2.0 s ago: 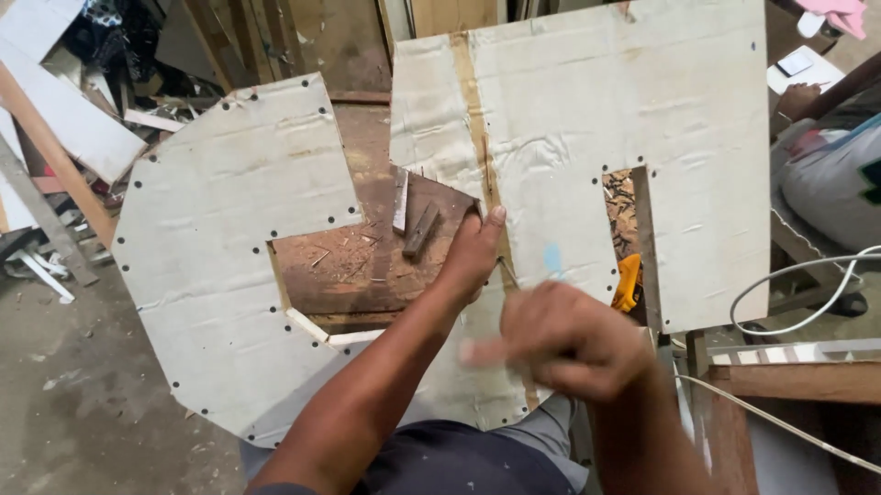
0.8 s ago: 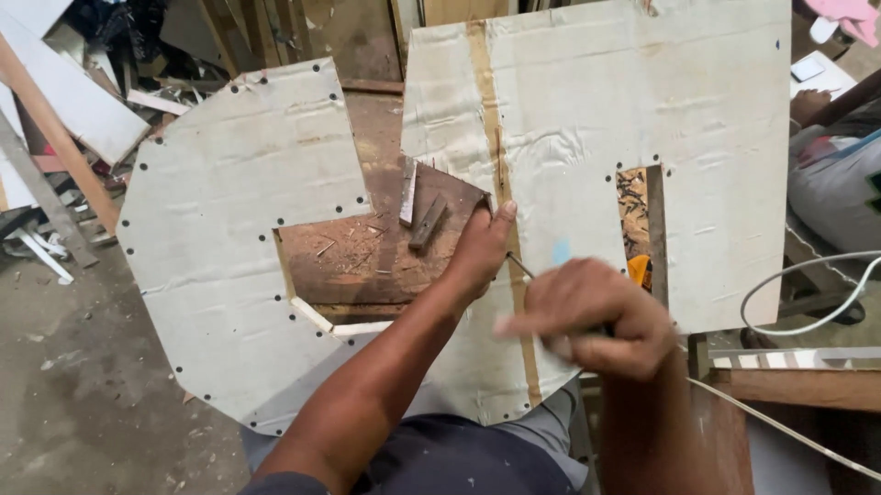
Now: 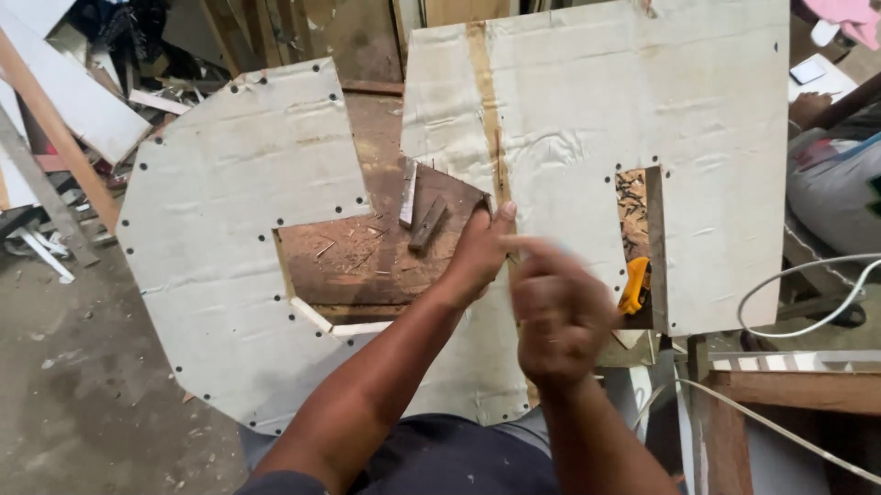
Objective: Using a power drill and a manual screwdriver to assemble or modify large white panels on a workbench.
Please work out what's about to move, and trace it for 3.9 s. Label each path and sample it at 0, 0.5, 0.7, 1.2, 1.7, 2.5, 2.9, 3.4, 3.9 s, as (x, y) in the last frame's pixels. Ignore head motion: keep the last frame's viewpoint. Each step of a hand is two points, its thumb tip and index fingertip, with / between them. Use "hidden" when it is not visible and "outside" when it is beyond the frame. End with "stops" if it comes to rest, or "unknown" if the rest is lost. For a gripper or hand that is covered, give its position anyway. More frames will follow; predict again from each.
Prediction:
green-handled screwdriver: (556, 276) (572, 275) (520, 268) (541, 265) (565, 271) (562, 292) (559, 281) (540, 280) (564, 310)
left hand: (509, 204)/(496, 203) (496, 207)/(492, 208) (502, 207)/(495, 208) (507, 202)/(500, 230) (509, 204)/(510, 224) (506, 213)/(504, 212) (506, 208)/(500, 206) (514, 204)/(511, 223) (515, 204)/(512, 231)
right hand: (549, 294)/(528, 263) (680, 257)/(622, 226) (548, 349)/(518, 331) (584, 275)/(585, 239) (637, 249)/(619, 208) (561, 330)/(520, 286) (628, 312)/(566, 274) (589, 321)/(553, 320) (577, 376)/(527, 380)

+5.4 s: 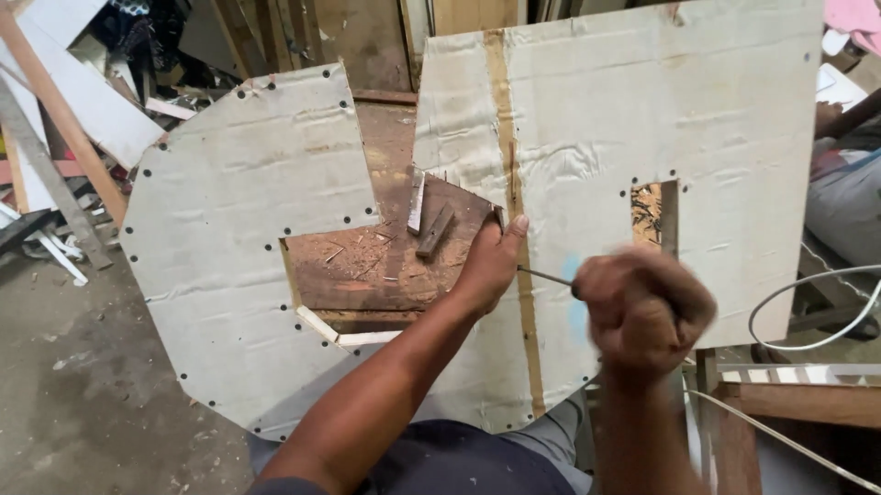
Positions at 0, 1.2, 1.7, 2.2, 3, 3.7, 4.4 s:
green-handled screwdriver: (574, 286) (561, 291) (597, 328) (593, 319) (562, 299) stops
right hand: (634, 295)/(619, 271) (581, 335)/(549, 301) (564, 352)/(515, 306) (604, 356)/(549, 296) (593, 356)/(536, 307) (582, 335)/(552, 307) (585, 366)/(549, 346)

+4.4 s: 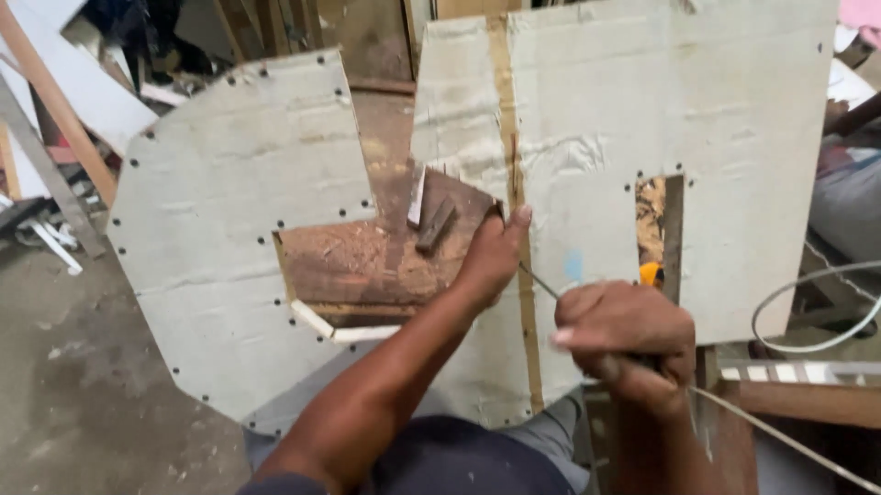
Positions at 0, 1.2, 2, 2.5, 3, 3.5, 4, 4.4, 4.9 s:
large white cut-out panel: (537, 205) (537, 208) (531, 201) (533, 202) (542, 199) (549, 160) (565, 37) (518, 65) (448, 63)
green-handled screwdriver: (562, 301) (559, 296) (628, 378) (663, 469) (646, 433) (632, 404) (574, 299) (659, 302) (660, 270)
left hand: (528, 206)/(516, 240) (530, 206)/(516, 241) (498, 200)/(521, 209) (498, 199)/(524, 201) (521, 196)/(527, 197) (531, 165)/(504, 151) (544, 59)/(532, 46) (495, 63)/(481, 59) (429, 65)/(428, 83)
right hand: (586, 369)/(549, 348) (586, 337)/(556, 305) (730, 450)/(689, 422) (651, 472)/(638, 434) unknown

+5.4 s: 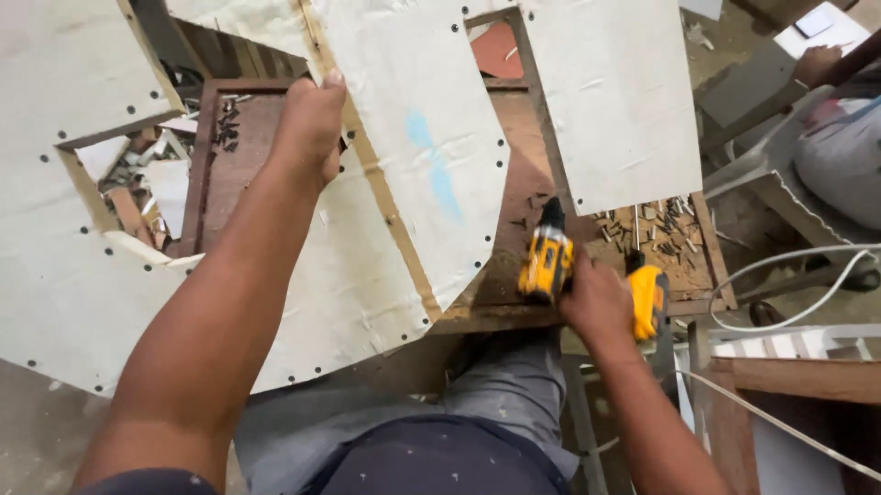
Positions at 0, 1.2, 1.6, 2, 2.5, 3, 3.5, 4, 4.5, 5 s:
large white cut-out panel: (365, 69) (486, 193) (472, 186) (489, 191) (493, 195) (490, 196) (490, 199) (488, 192) (483, 179) (480, 177)
yellow and black cordless drill: (578, 278) (552, 334) (479, 216) (430, 182) (462, 201) (451, 235) (411, 266) (330, 280) hidden hidden
left hand: (331, 72)/(318, 87) (470, 199)/(465, 207) (451, 178)/(459, 192) (465, 196)/(475, 192) (463, 209)/(476, 205) (455, 207)/(470, 212) (455, 208)/(473, 219) (477, 234)/(469, 231) stops
right hand: (560, 292)/(570, 255) (547, 367)/(555, 345) (529, 308)/(544, 332) (519, 287)/(535, 322) (524, 299)/(542, 329) (531, 305)/(545, 319) (534, 305)/(548, 320) (537, 293)/(555, 284) (526, 256)/(549, 248) (532, 251)/(557, 254)

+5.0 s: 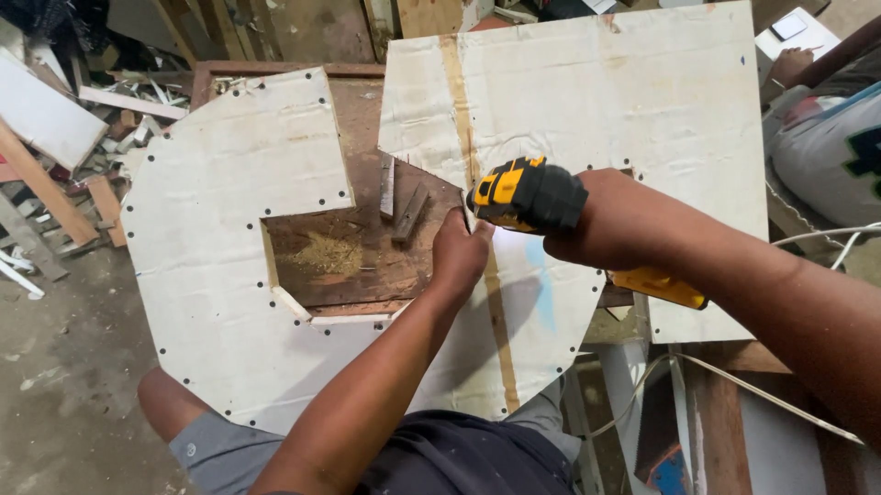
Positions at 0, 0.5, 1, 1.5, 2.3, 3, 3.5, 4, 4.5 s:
right hand: (548, 233)/(571, 237) (547, 229)/(571, 227) (550, 232)/(575, 234) (551, 236)/(572, 235) (543, 232)/(557, 216) (544, 226)/(561, 220) stops

